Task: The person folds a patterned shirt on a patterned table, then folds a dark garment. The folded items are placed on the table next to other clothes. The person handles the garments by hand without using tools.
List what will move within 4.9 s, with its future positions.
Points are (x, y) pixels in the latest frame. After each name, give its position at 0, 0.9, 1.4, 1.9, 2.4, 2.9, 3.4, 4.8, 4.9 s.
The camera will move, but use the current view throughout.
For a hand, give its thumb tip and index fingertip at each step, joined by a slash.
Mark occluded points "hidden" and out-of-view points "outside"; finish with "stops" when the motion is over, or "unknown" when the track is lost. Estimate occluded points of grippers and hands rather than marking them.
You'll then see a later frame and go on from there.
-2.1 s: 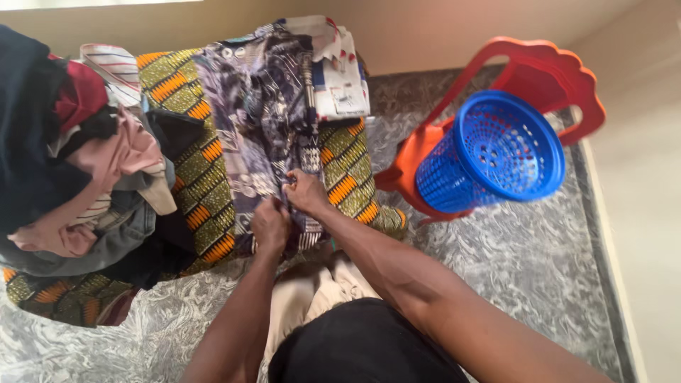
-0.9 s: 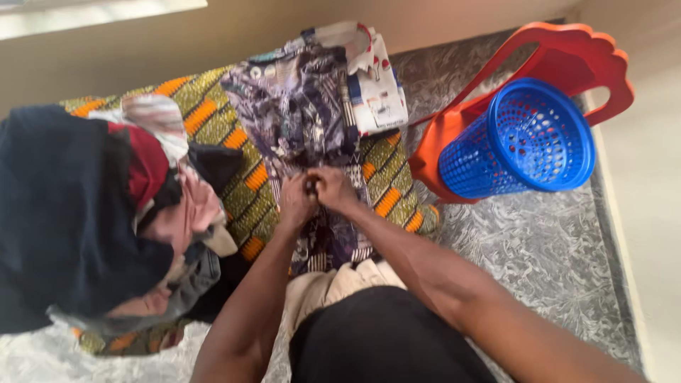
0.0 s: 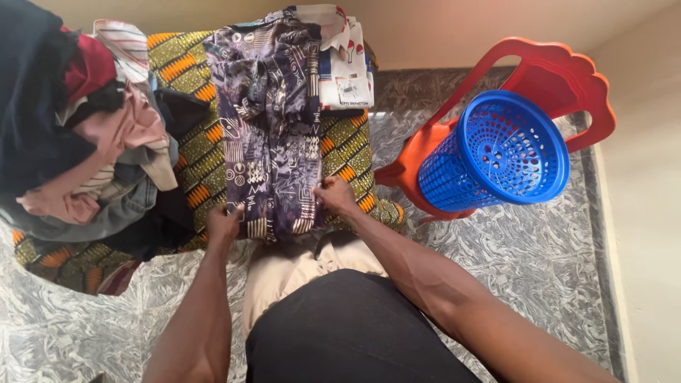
purple patterned shirt: (270, 133) (281, 139) (282, 149) (281, 170) (272, 153) (258, 109) (268, 106) (273, 109) (273, 112)
left hand: (242, 207)/(238, 207) (261, 245)/(257, 244) (264, 261)/(261, 254) (264, 276)/(265, 271) (248, 253)/(255, 249) (200, 124)/(213, 130) (250, 190)/(234, 186) (231, 122)/(228, 122) (232, 123)/(228, 122)
right hand: (315, 190)/(319, 189) (318, 224)/(322, 220) (316, 249)/(318, 237) (320, 261)/(321, 256) (302, 241)/(300, 241) (306, 140)/(303, 153) (312, 171)/(325, 162) (312, 125)/(319, 125) (314, 125)/(320, 124)

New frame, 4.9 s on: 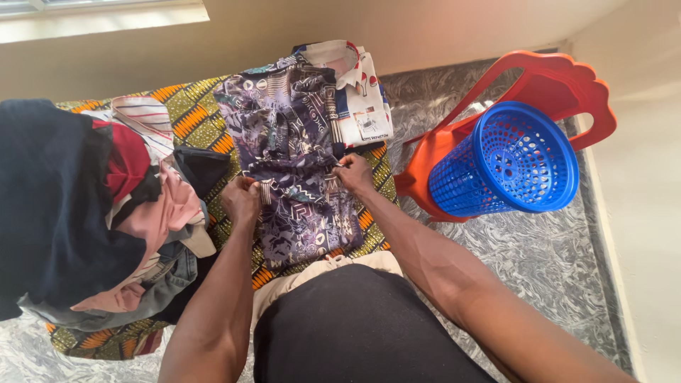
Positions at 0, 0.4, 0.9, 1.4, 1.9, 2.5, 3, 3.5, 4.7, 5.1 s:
left hand: (256, 184)/(251, 183) (269, 190)/(265, 196) (274, 195)/(272, 182) (286, 180)/(287, 177) (285, 198)/(270, 192) (294, 251)/(273, 244) (275, 249)/(261, 258) (281, 259)/(273, 264) (268, 267)/(256, 273) (288, 220)/(279, 206)
right hand: (334, 170)/(339, 167) (327, 163)/(336, 170) (311, 176)/(313, 177) (315, 174)/(316, 174) (320, 183)/(325, 180) (328, 172)/(330, 175) (342, 216)/(355, 203) (344, 235)/(350, 229) (348, 222)/(362, 216) (301, 211)/(309, 191)

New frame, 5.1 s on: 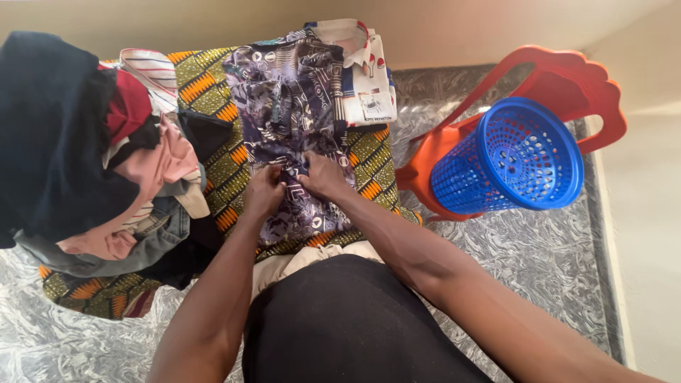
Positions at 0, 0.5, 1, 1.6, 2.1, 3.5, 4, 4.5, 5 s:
left hand: (285, 183)/(278, 169) (270, 170)/(268, 152) (264, 167)/(265, 151) (250, 159)/(251, 157) (282, 165)/(279, 155) (314, 143)/(310, 139) (302, 144)/(299, 143) (300, 164)/(297, 142) (289, 155)/(283, 139)
right hand: (298, 176)/(308, 158) (294, 165)/(299, 159) (295, 158)/(296, 157) (308, 152)/(300, 146) (324, 145)/(329, 147) (317, 132)/(317, 133) (322, 154)/(329, 148) (313, 163)/(316, 143) (306, 162)/(306, 146)

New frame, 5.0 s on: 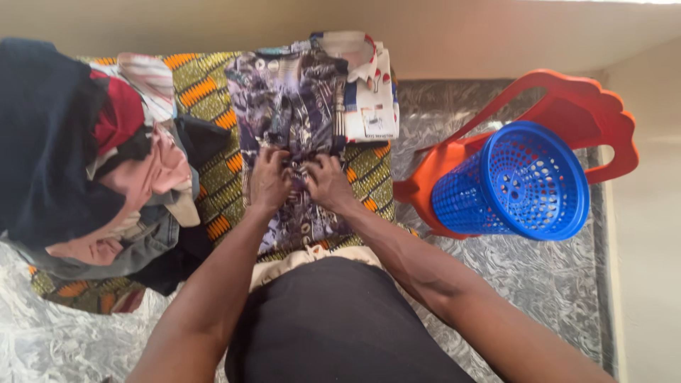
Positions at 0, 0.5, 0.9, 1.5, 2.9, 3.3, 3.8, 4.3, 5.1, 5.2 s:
purple patterned shirt: (293, 147) (290, 159) (293, 161) (291, 155) (291, 184) (291, 193) (282, 133) (287, 120) stops
left hand: (289, 174)/(285, 157) (257, 184)/(244, 168) (267, 233)/(245, 234) (248, 240)/(250, 241) (255, 265)/(254, 264) (253, 264)/(248, 265) (195, 113)/(202, 108) (255, 184)/(245, 181) (251, 163)/(246, 162) (253, 165)/(249, 164)
right hand: (307, 183)/(308, 166) (314, 193)/(320, 177) (333, 218)/(353, 207) (334, 229)/(338, 228) (332, 257)/(337, 254) (333, 259)/(338, 256) (345, 86)/(330, 115) (334, 164)/(346, 162) (323, 150)/(331, 153) (327, 150)/(333, 153)

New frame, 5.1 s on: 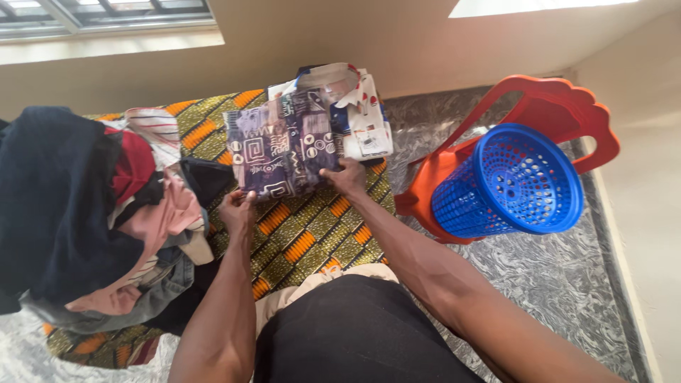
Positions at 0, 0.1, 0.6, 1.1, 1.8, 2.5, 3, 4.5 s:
purple patterned shirt: (283, 147) (286, 146) (284, 146) (282, 148) (280, 146) (284, 155) (292, 186) (302, 235)
left hand: (254, 192)/(248, 191) (256, 193)/(251, 193) (252, 186)/(244, 185) (252, 178)/(235, 172) (252, 179)/(251, 185) (259, 192)/(251, 199) (263, 229)/(259, 223) (279, 255)/(256, 247)
right hand: (322, 171)/(330, 174) (325, 171)/(331, 173) (326, 174)/(332, 174) (327, 164)/(341, 158) (317, 160)/(324, 162) (324, 180)/(334, 179) (335, 207)/(340, 200) (319, 247)/(321, 219)

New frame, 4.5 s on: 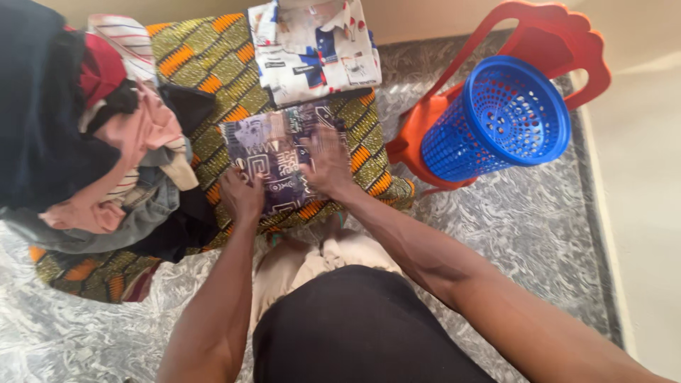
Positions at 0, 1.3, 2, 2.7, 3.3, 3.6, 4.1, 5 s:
purple patterned shirt: (283, 157) (275, 138) (299, 147) (292, 165) (254, 69) (239, 1) (287, 153) (284, 153)
left hand: (261, 179)/(236, 171) (274, 165)/(300, 174) (274, 168)/(245, 163) (269, 197)/(273, 199) (170, 35)/(176, 36) (160, 28)/(159, 24) (247, 207)/(247, 206) (235, 170)/(222, 165)
right hand: (300, 167)/(302, 138) (272, 135)/(262, 128) (349, 171)/(340, 163) (333, 180)/(335, 179) (320, 28)/(322, 30) (314, 20)/(312, 14) (342, 187)/(343, 179) (309, 125)/(320, 120)

